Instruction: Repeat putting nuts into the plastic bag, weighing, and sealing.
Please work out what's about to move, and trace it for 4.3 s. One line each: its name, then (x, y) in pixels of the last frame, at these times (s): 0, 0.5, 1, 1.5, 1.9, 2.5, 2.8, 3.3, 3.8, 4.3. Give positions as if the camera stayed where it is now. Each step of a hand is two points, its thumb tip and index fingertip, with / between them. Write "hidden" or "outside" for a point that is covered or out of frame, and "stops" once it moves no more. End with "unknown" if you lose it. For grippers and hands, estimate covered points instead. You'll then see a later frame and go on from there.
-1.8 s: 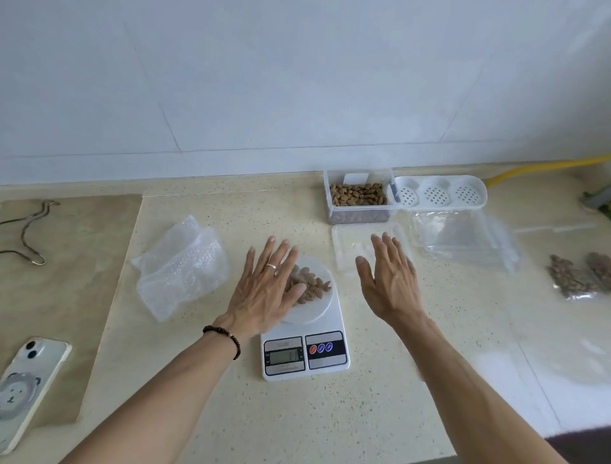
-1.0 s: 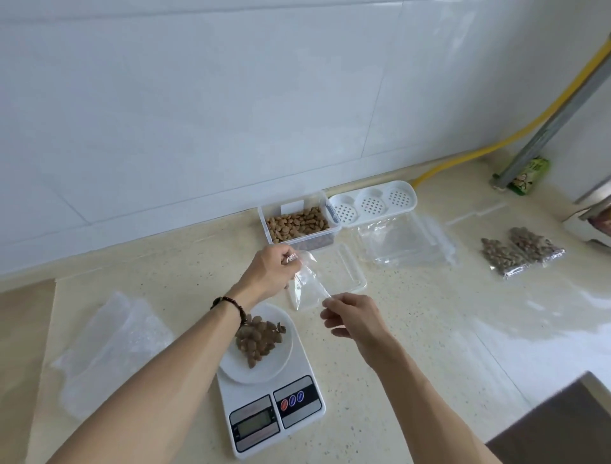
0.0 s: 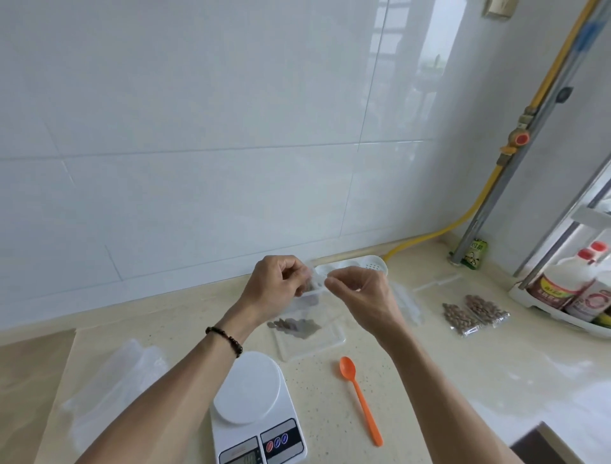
clear zip bag with nuts: (301, 314) (311, 322) (367, 304) (435, 289) (451, 297) (453, 309) stops
clear zip bag: hidden hidden hidden hidden hidden hidden hidden (388, 301) (386, 292) (278, 332)
left hand: (308, 267)/(308, 283) (324, 259)/(323, 275) (370, 256)/(370, 264) (406, 259)/(412, 265) (431, 273)/(426, 278) (423, 273)/(409, 269) (387, 305)/(370, 278) (372, 305)/(365, 273) (374, 295)/(357, 265) (248, 322)/(254, 315)
right hand: (328, 278)/(327, 286) (338, 270)/(342, 279) (394, 260)/(393, 270) (452, 302)/(457, 301) (471, 303)/(483, 305) (449, 290)/(455, 289) (399, 293)/(410, 285) (404, 296)/(409, 284) (394, 269)/(394, 273) (314, 324)/(310, 324)

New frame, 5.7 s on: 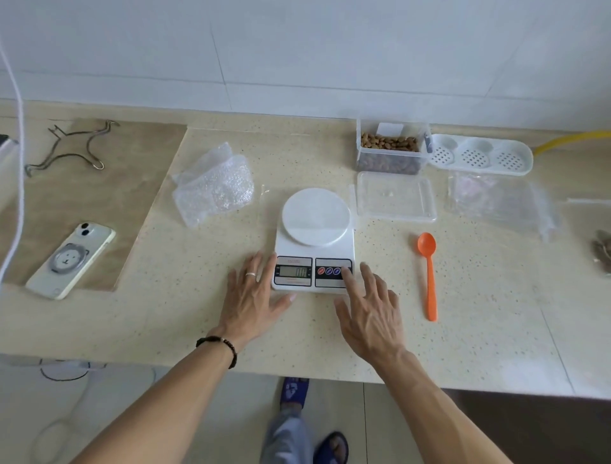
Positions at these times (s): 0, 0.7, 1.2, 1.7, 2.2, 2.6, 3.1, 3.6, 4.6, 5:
clear zip bag: (313, 209) (313, 209) (313, 209) (313, 209) (313, 209) (311, 203) (333, 149) (339, 130) (348, 124) (346, 129)
orange plastic spoon: (430, 274) (430, 274) (430, 274) (427, 266) (406, 197) (374, 179) (398, 126) (415, 107) (433, 121) (402, 146)
left hand: (293, 294)/(270, 252) (291, 294)/(270, 250) (311, 276)/(298, 227) (392, 237)/(396, 197) (339, 181)/(335, 164) (330, 177)/(331, 176) (347, 131)/(351, 143) (343, 127)/(346, 129) (361, 146)/(349, 112) (357, 149)/(346, 111)
right hand: (339, 294)/(347, 266) (334, 299)/(339, 270) (378, 278)/(397, 263) (438, 288)/(434, 287) (398, 215)/(401, 208) (361, 200)/(357, 197) (390, 152)/(383, 147) (398, 133)/(394, 128) (444, 113)/(451, 103) (422, 134)/(420, 132)

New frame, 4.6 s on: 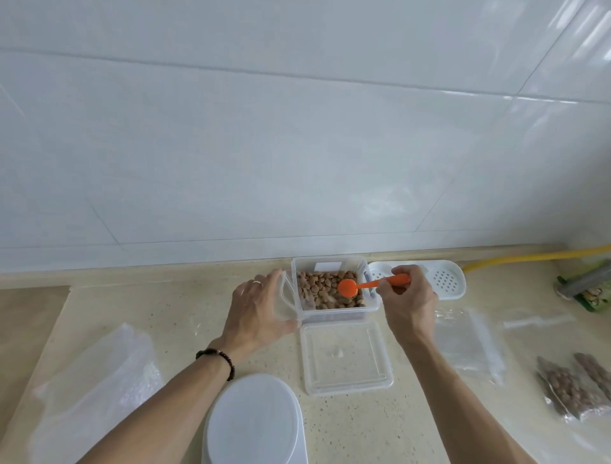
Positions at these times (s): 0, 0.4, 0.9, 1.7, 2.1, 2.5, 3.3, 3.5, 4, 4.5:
clear zip bag: (283, 301) (281, 298) (287, 287) (312, 276) (305, 276) (289, 286) (297, 282) (312, 279) (311, 280) (289, 279)
orange plastic spoon: (374, 283) (345, 297) (360, 295) (357, 256) (359, 251) (363, 286) (370, 279) (367, 266) (351, 265) (368, 282)
left hand: (301, 321)/(282, 272) (296, 315)/(278, 266) (300, 305)/(287, 263) (333, 291)/(306, 242) (320, 292)/(295, 246) (303, 306)/(284, 259) (308, 296)/(293, 251) (323, 294)/(303, 246) (322, 292)/(303, 246) (295, 296)/(287, 256)
right hand: (385, 281)/(391, 272) (364, 290)/(361, 287) (383, 296)/(385, 290) (378, 250)/(375, 249) (375, 247)/(371, 247) (379, 285)/(370, 285) (398, 288)/(394, 281) (391, 264)/(383, 261) (366, 262)/(359, 265) (386, 283)/(377, 284)

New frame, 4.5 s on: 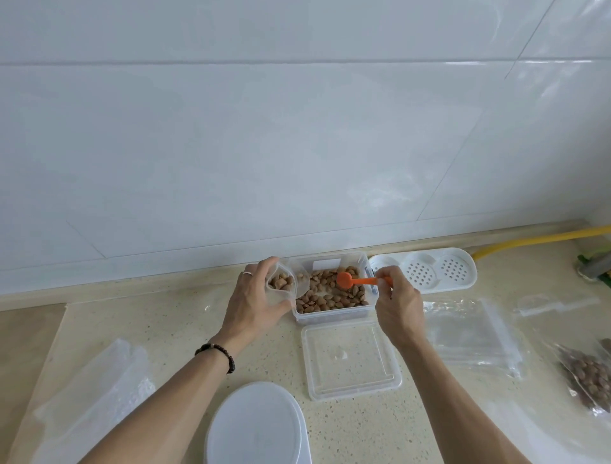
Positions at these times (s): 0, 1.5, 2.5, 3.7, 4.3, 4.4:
clear zip bag: (281, 283) (295, 269) (285, 281) (324, 291) (389, 400) (395, 409)
orange plastic spoon: (365, 280) (365, 240) (352, 291) (414, 285) outside outside
left hand: (290, 299)/(279, 258) (311, 285)/(287, 242) (296, 299)/(280, 256) (344, 313)/(312, 258) (405, 440)/(385, 358) (410, 452)/(390, 363)
right hand: (386, 279)/(376, 281) (390, 240)/(379, 240) (382, 296)/(375, 290) (457, 310)/(455, 300) outside outside

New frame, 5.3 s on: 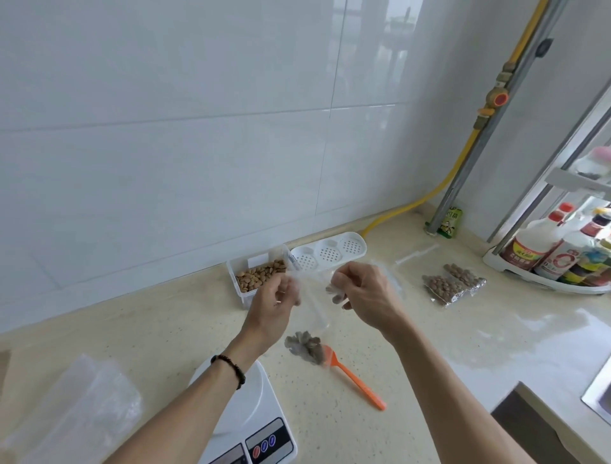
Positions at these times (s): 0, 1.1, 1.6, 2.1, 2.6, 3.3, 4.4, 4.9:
clear zip bag: (309, 323) (225, 383) (222, 382) (222, 382) (222, 382) (242, 365) (245, 300) (255, 316)
left hand: (296, 282)/(299, 289) (223, 357)/(220, 342) (195, 402)/(185, 371) (191, 417)/(176, 381) (223, 372)/(215, 342) (252, 319)/(248, 331) (239, 256)/(240, 272) (264, 254)/(258, 271)
right hand: (338, 276)/(335, 287) (291, 355)/(298, 344) (248, 347)/(257, 315) (237, 358)/(244, 324) (279, 338)/(292, 314) (288, 343)/(287, 346) (275, 268)/(278, 281) (274, 264)/(275, 274)

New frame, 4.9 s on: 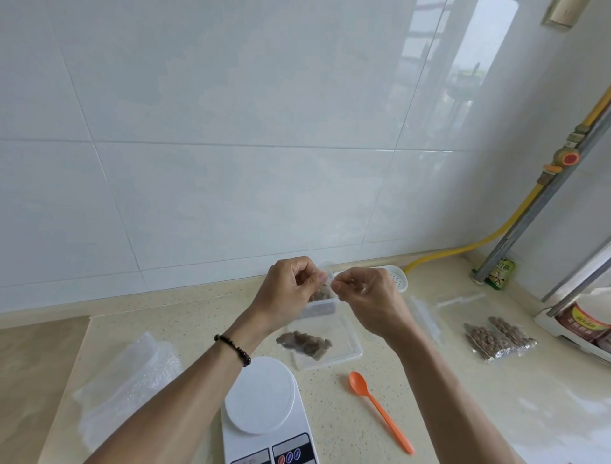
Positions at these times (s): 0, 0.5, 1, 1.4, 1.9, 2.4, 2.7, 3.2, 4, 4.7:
clear zip bag: (310, 325) (336, 328) (421, 318) (490, 310) (498, 317) (508, 328) (508, 328) (508, 328) (508, 328) hidden
clear zip bag: hidden hidden hidden hidden hidden hidden (413, 314) (411, 312) (304, 348) (265, 382)
left hand: (325, 272)/(318, 286) (343, 282)/(342, 291) (425, 278)/(425, 286) (469, 276)/(473, 281) (477, 290)/(473, 293) (454, 294)/(445, 280) (409, 320)/(396, 291) (392, 305)/(394, 285) (268, 336)/(279, 332) (232, 372)/(227, 354)
right hand: (333, 282)/(332, 291) (364, 283)/(364, 294) (442, 290)/(438, 303) (512, 334)/(520, 334) (524, 325)/(536, 326) (489, 304)/(492, 303) (422, 312)/(433, 304) (432, 309)/(432, 309) (336, 344)/(335, 349) (317, 366)/(322, 361)

